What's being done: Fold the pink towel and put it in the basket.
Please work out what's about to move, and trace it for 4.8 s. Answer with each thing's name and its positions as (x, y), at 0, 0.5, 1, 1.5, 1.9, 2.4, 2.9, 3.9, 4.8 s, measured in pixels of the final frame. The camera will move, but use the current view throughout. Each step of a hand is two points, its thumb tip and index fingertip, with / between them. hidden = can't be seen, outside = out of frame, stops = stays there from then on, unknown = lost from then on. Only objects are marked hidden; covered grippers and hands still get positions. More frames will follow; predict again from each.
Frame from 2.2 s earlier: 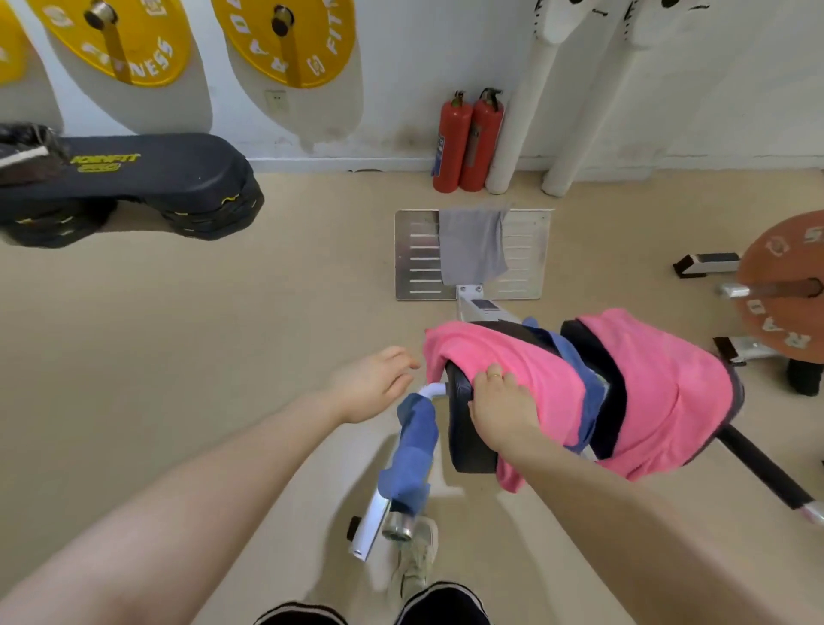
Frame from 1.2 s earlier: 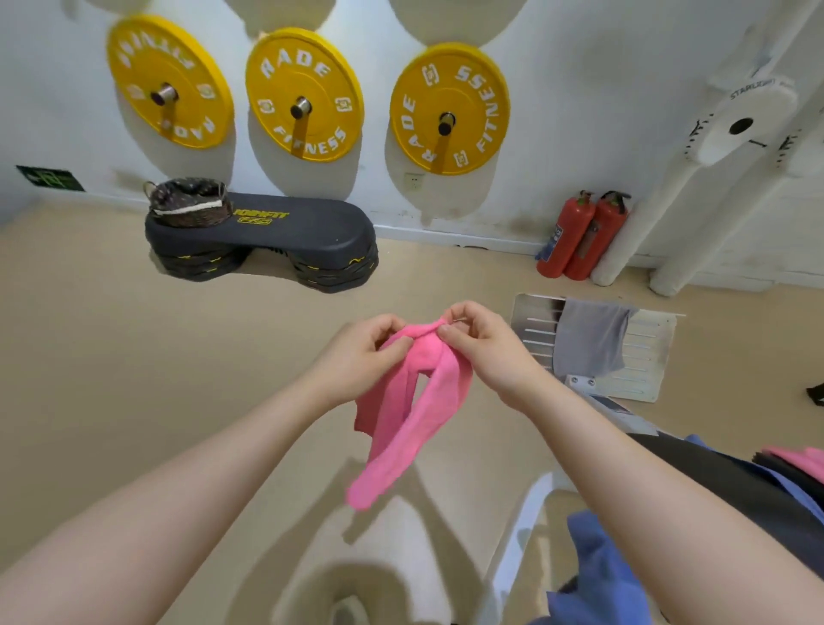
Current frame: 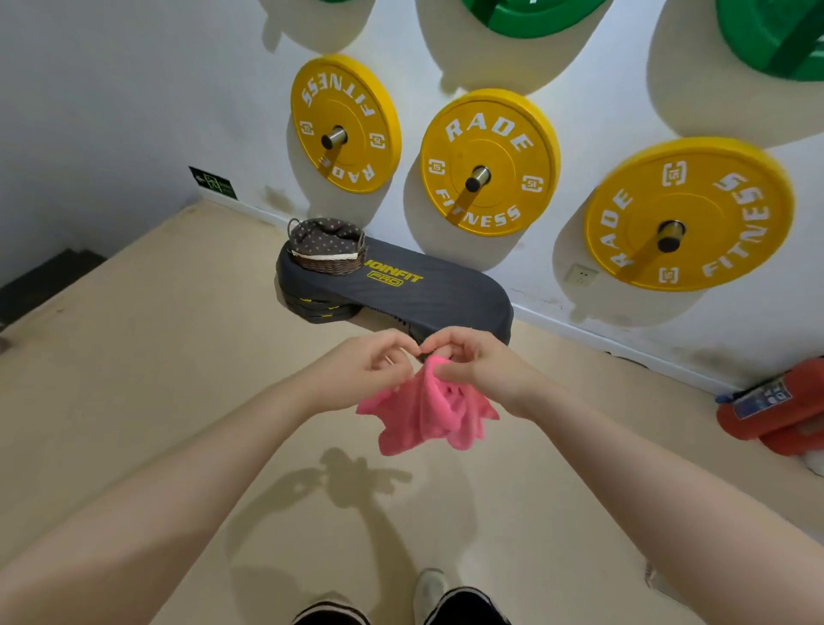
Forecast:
pink towel: (429, 410) (391, 268) (401, 215) (424, 231) (415, 272) (419, 302) (413, 295) (398, 289) (409, 298)
left hand: (412, 370)/(426, 357) (396, 235)/(394, 231) (385, 199)/(376, 201) (397, 218)/(390, 230) (402, 249)/(400, 252) (403, 259)/(403, 256) (373, 279)/(368, 278) (351, 277)/(360, 272) (455, 286)/(457, 288)
right hand: (434, 373)/(420, 354) (420, 236)/(406, 218) (468, 200)/(460, 200) (466, 233)/(463, 238) (460, 265)/(458, 270) (464, 274)/(467, 276) (386, 261)/(386, 257) (391, 255)/(392, 246) (473, 309)/(477, 313)

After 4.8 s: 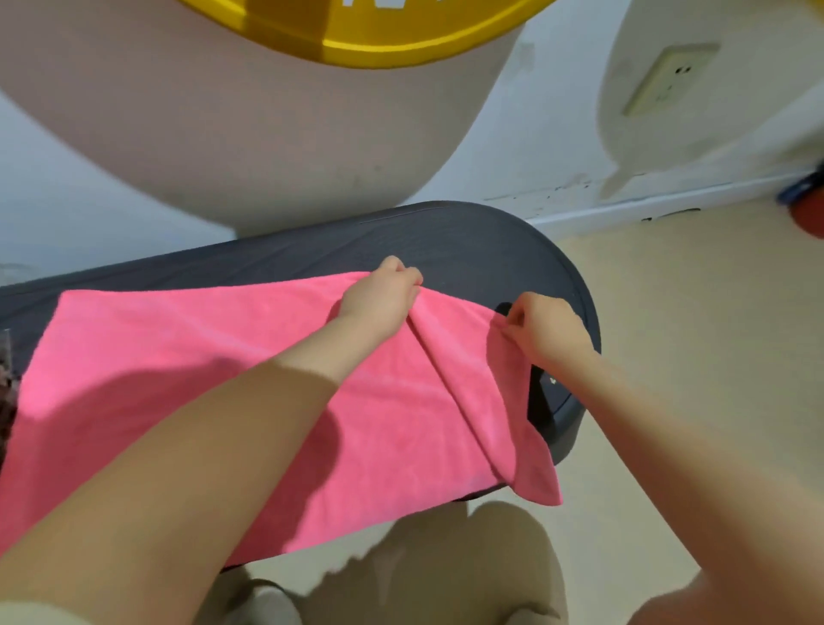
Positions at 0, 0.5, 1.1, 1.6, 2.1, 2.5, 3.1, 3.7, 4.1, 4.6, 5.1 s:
pink towel: (309, 412) (340, 395) (341, 375) (323, 389) (322, 378) (312, 366) (357, 383) (352, 366) (316, 375) (230, 410) (177, 403)
left hand: (421, 286)/(416, 284) (407, 264)/(403, 259) (231, 257)/(248, 248) (111, 275)/(115, 268) (352, 308)/(334, 252) (415, 363)/(397, 292) (592, 348)/(586, 359) (535, 356)/(541, 356) (444, 355)/(463, 359) (161, 413)/(157, 438) (28, 486)/(20, 493)
right hand: (509, 319)/(518, 320) (551, 248)/(537, 240) (367, 246)/(365, 246) (306, 251)/(306, 249) (369, 306)/(387, 253) (547, 309)/(563, 276) (577, 369)/(567, 363) (541, 258)/(544, 261) (477, 226)/(448, 211) (203, 281)/(178, 245) (59, 336)/(34, 279)

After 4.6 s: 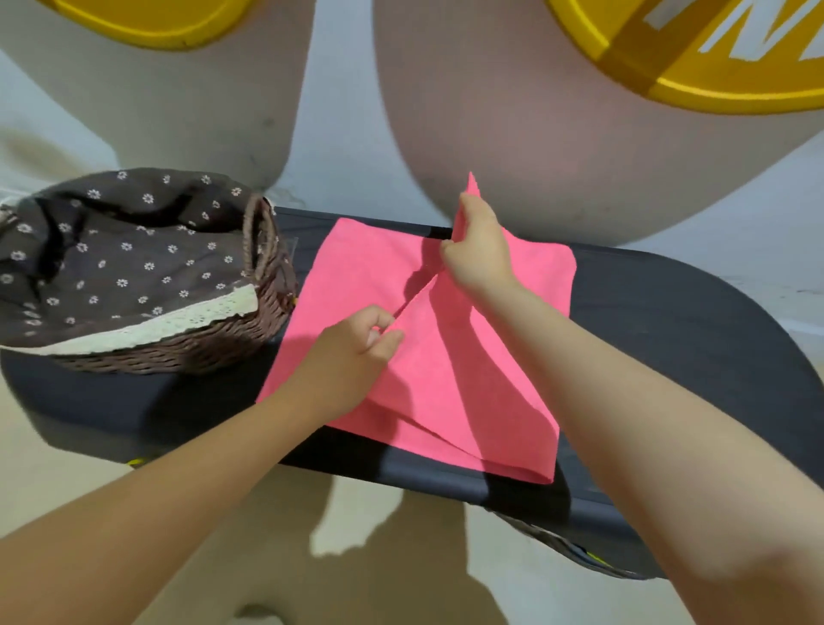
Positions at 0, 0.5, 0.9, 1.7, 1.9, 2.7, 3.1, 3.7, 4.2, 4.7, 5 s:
pink towel: (431, 354) (394, 331) (377, 335) (418, 340) (423, 336) (395, 334) (401, 335) (404, 329) (428, 370) (451, 331) (462, 315)
left hand: (400, 328)/(396, 344) (288, 342)/(281, 344) (237, 420)/(254, 374) (439, 301)/(429, 249) (439, 306)/(426, 247) (365, 399)/(377, 319) (388, 428)/(390, 387) (381, 419)/(368, 390) (338, 405)/(354, 397) (362, 262)/(371, 275) (370, 239)/(361, 248)
right hand: (457, 245)/(447, 213) (335, 252)/(335, 208) (364, 255)/(367, 240) (535, 241)/(540, 250) (553, 239)/(555, 240) (462, 427)/(490, 375) (512, 461)/(518, 453) (515, 429)/(508, 398) (553, 468)/(549, 479) (570, 313)/(569, 326) (569, 274)/(577, 305)

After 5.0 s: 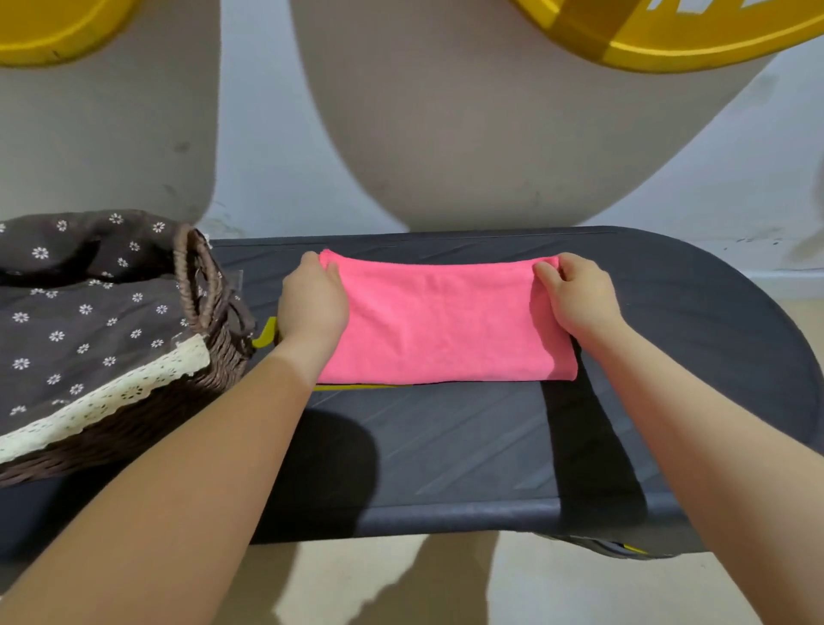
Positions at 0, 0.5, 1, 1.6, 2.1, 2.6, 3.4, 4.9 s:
pink towel: (444, 322) (441, 324) (427, 324) (423, 323) (477, 327) (427, 326) (423, 329) (379, 316)
left hand: (327, 257)/(318, 269) (336, 266)/(309, 244) (435, 329)/(396, 268) (497, 347)/(477, 286) (558, 323)/(547, 288) (395, 294)/(402, 311) (424, 327)/(387, 270) (372, 303)/(366, 257)
right hand: (544, 259)/(560, 290) (541, 259)/(565, 258) (470, 303)/(478, 260) (528, 321)/(543, 322) (573, 300)/(571, 282) (411, 311)/(393, 283) (442, 290)/(454, 254) (398, 317)/(366, 298)

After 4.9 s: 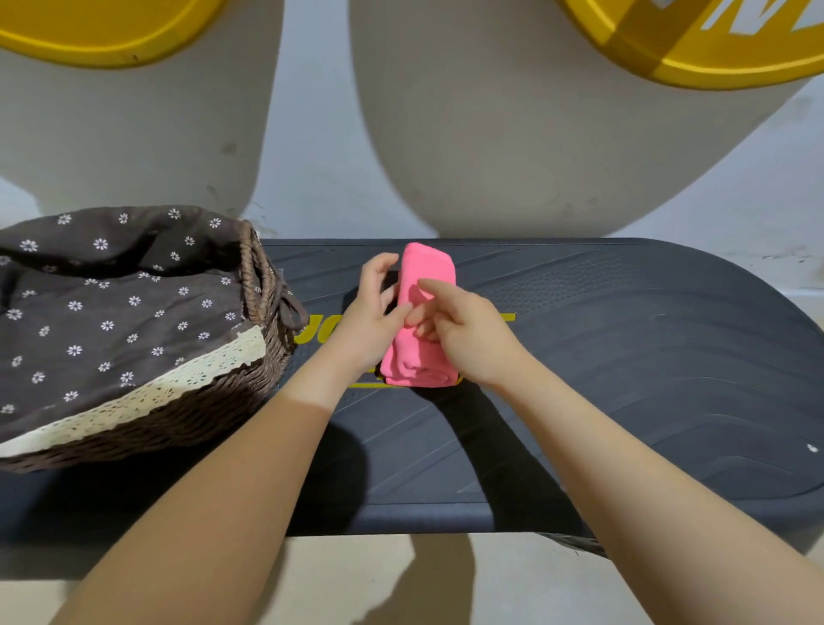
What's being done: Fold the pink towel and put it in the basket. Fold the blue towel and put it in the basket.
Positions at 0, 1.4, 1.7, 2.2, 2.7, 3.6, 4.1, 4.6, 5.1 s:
pink towel: (422, 316) (419, 309) (440, 286) outside (9, 307) outside stops
left hand: (414, 303)/(410, 258) (408, 324)/(417, 252) (416, 304)/(428, 238) outside outside (44, 318)/(75, 293) outside unknown
right hand: (443, 317)/(410, 298) (413, 341)/(440, 320) (461, 295)/(445, 244) outside (37, 308)/(46, 281) (98, 256)/(61, 266) outside/(442, 13) unknown

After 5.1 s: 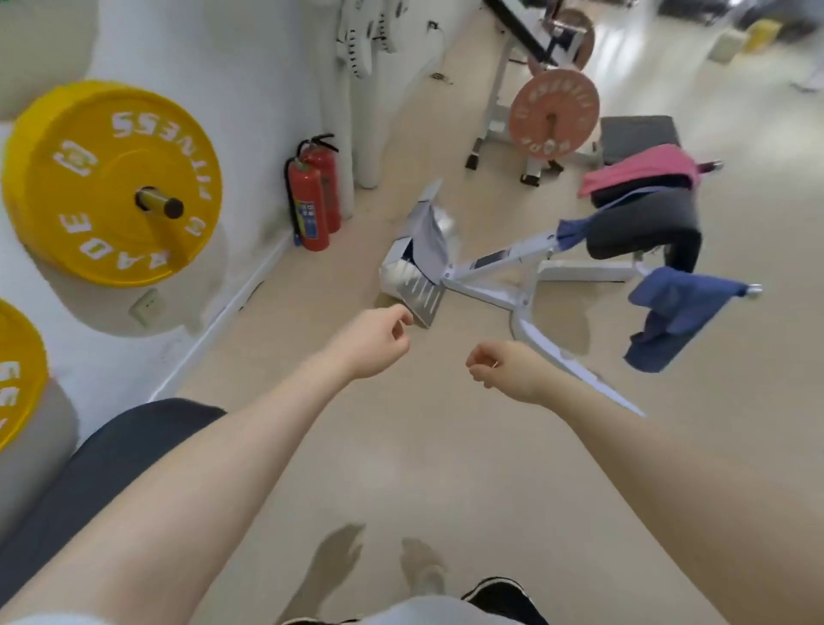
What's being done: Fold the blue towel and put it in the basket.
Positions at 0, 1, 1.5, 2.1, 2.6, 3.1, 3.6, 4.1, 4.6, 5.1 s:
blue towel: (676, 312) (676, 312) (655, 302) (672, 254) (660, 194) (491, 390) (300, 498) (26, 522) (22, 564) (127, 539)
left hand: (408, 331)/(412, 320) (681, 211)/(689, 205) (683, 222)/(681, 211) (693, 197)/(696, 204) (695, 137)/(677, 147) (519, 326)/(541, 337) (176, 505)/(186, 513) outside outside outside
right hand: (473, 364)/(469, 366) (747, 243)/(735, 250) (708, 281)/(694, 280) (706, 204)/(707, 205) (665, 145)/(681, 139) (512, 315)/(519, 311) (221, 460)/(233, 451) (27, 437)/(40, 437) (14, 471)/(17, 469) (80, 480)/(90, 479)

